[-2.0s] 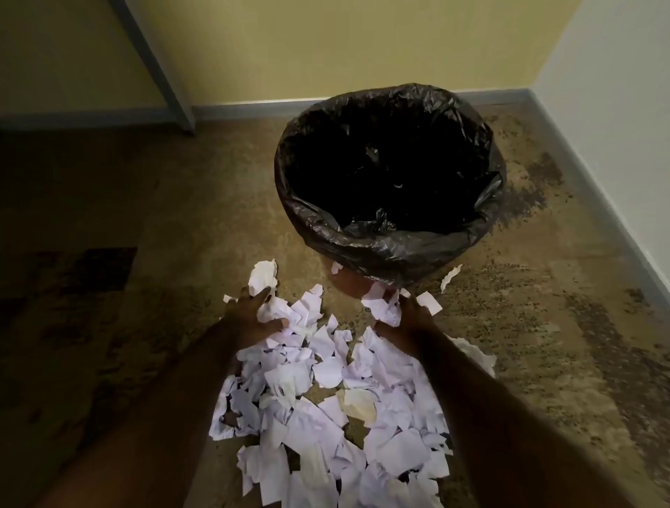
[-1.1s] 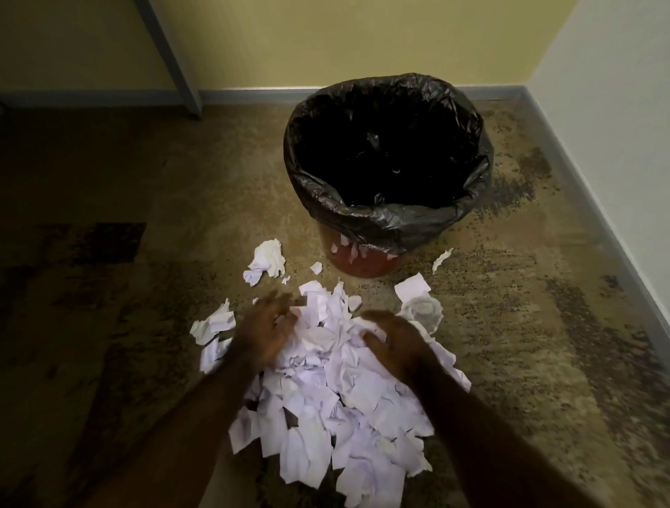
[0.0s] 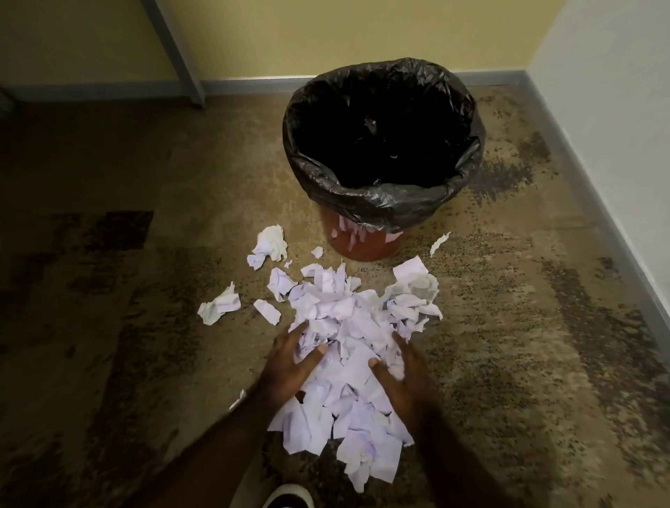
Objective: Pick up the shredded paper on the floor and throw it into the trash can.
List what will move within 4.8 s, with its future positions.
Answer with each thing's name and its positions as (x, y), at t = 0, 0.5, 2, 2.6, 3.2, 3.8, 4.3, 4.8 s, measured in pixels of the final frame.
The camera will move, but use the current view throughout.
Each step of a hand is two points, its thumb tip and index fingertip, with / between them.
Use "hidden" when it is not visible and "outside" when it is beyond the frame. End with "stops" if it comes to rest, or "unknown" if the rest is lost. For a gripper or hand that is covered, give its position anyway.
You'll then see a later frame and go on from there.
bunch of torn white paper: (343, 364) (346, 358) outside (375, 137) (358, 184) stops
bunch of white and grey paper scraps: hidden (353, 294) (353, 294) (353, 294) (353, 294) (353, 294) (341, 286) (336, 294)
left hand: (325, 345)/(309, 320) (353, 341)/(348, 323) outside (367, 84)/(393, 122) (349, 33)/(360, 62) (234, 232)/(235, 231) (291, 260)/(278, 244) (300, 278)/(303, 276)
right hand: (370, 361)/(390, 333) (351, 352)/(356, 327) outside (377, 110)/(369, 130) (399, 94)/(398, 88) (434, 284)/(450, 275) (397, 285)/(416, 267) (373, 309)/(391, 290)

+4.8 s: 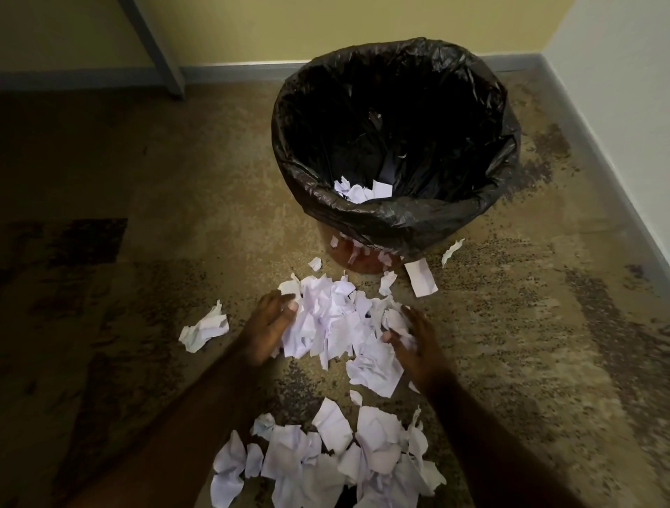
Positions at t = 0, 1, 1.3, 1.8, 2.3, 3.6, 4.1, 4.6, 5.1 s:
bunch of white and grey paper scraps: (340, 325) (350, 326) (314, 294) (381, 170) (410, 117) (407, 179) stops
left hand: (296, 300)/(299, 294) (343, 323)/(350, 311) (310, 318)/(316, 273) unknown
right hand: (381, 335)/(400, 308) (347, 330)/(348, 308) (305, 314)/(303, 266) unknown

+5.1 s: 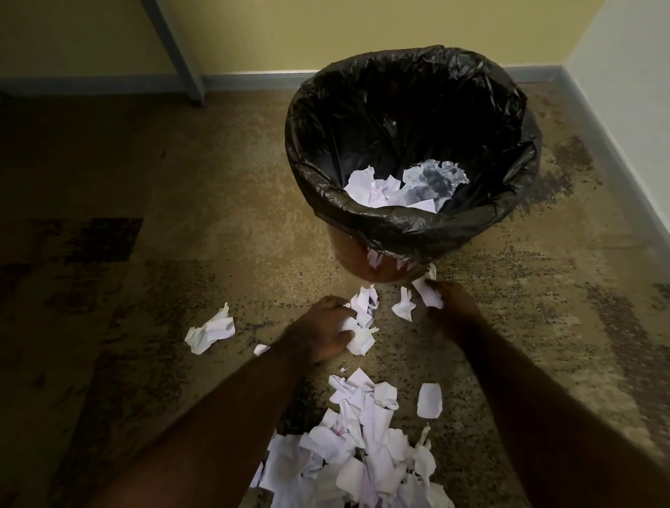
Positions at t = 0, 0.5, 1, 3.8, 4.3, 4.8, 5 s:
bunch of torn white paper: (351, 450) (351, 450) (351, 450) hidden (406, 149) (389, 201) (389, 201)
left hand: (352, 332)/(355, 310) (353, 348)/(358, 326) (221, 323)/(208, 307) unknown
right hand: (425, 298)/(424, 290) (392, 346)/(377, 351) (444, 391)/(455, 369) unknown

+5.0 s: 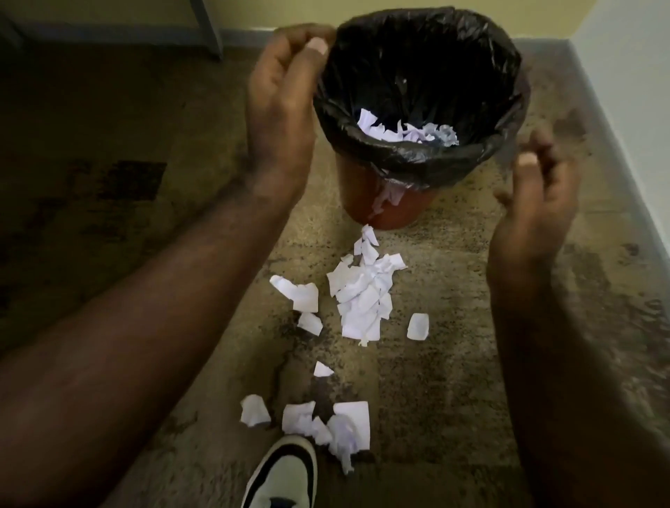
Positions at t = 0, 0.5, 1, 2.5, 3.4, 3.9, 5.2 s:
small bunch of paper scraps: (325, 424) (325, 424) (314, 416) (362, 311) (412, 79) hidden hidden
left hand: (304, 67)/(320, 58) (275, 425)/(262, 372) (305, 426)/(293, 386) (362, 316)/(375, 307) (425, 63)/(432, 81) (424, 6)/(429, 23) (327, 378)/(326, 307)
right hand: (513, 183)/(523, 162) (341, 468)/(364, 402) (320, 440)/(334, 382) (368, 324)/(365, 288) (413, 78)/(411, 72) (477, 39)/(491, 2) (368, 377)/(362, 364)

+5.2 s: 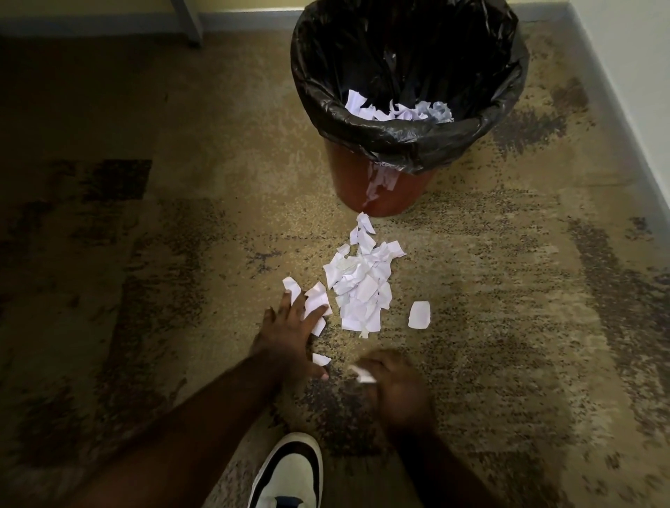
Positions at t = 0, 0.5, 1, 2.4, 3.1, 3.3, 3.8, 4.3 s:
bunch of white paper scraps: (362, 283) (362, 283) (366, 267) (382, 271) (342, 151) (387, 19) (418, 36) (394, 110)
left hand: (328, 374)/(323, 302) (319, 325)/(321, 296) (361, 295)/(346, 253) (385, 312)/(374, 258) (362, 234)/(330, 115) (400, 110)/outside (428, 60)/(431, 56) outside
right hand: (369, 371)/(362, 358) (402, 318)/(416, 296) (368, 297)/(386, 272) (376, 265)/(375, 261) (339, 151)/(314, 128) outside/(340, 11) outside/(405, 15) outside

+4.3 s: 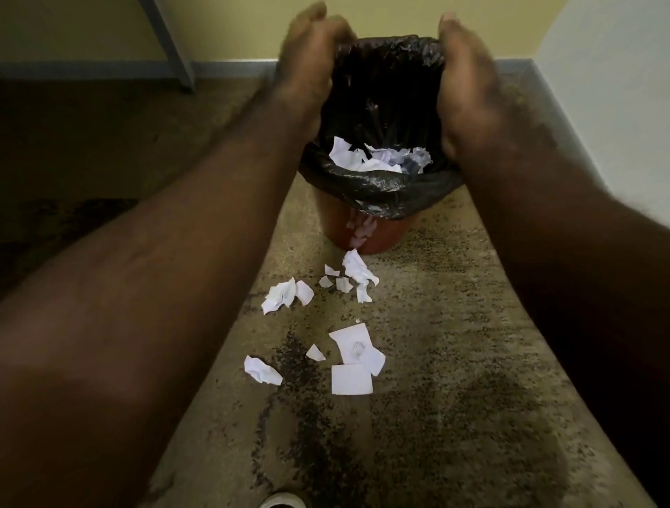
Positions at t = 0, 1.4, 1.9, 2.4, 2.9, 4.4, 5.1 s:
few crumpled paper scraps: (286, 294) (277, 358) (284, 361) (293, 332) (301, 85) hidden hidden
few flat paper scraps: (356, 375) (338, 356) (335, 345) (348, 330) (362, 136) hidden hidden
square white paper scrap: (352, 341) (352, 341) (352, 341) (352, 341) (352, 341) (348, 345) (324, 355)
cluster of tiny paper scraps: (353, 273) (353, 273) (353, 273) (353, 273) (353, 273) (347, 273) (328, 271)
left hand: (354, 43)/(344, 31) (280, 410)/(289, 358) (280, 374)/(291, 358) (282, 343)/(300, 328) (290, 94)/(304, 74) (354, 383)/(359, 333) (332, 358)/(336, 338)
right hand: (438, 2)/(422, 34) (325, 386)/(330, 321) (339, 356)/(327, 334) (370, 334)/(348, 316) (392, 133)/(378, 100) (343, 306)/(354, 254) (320, 301)/(316, 276)

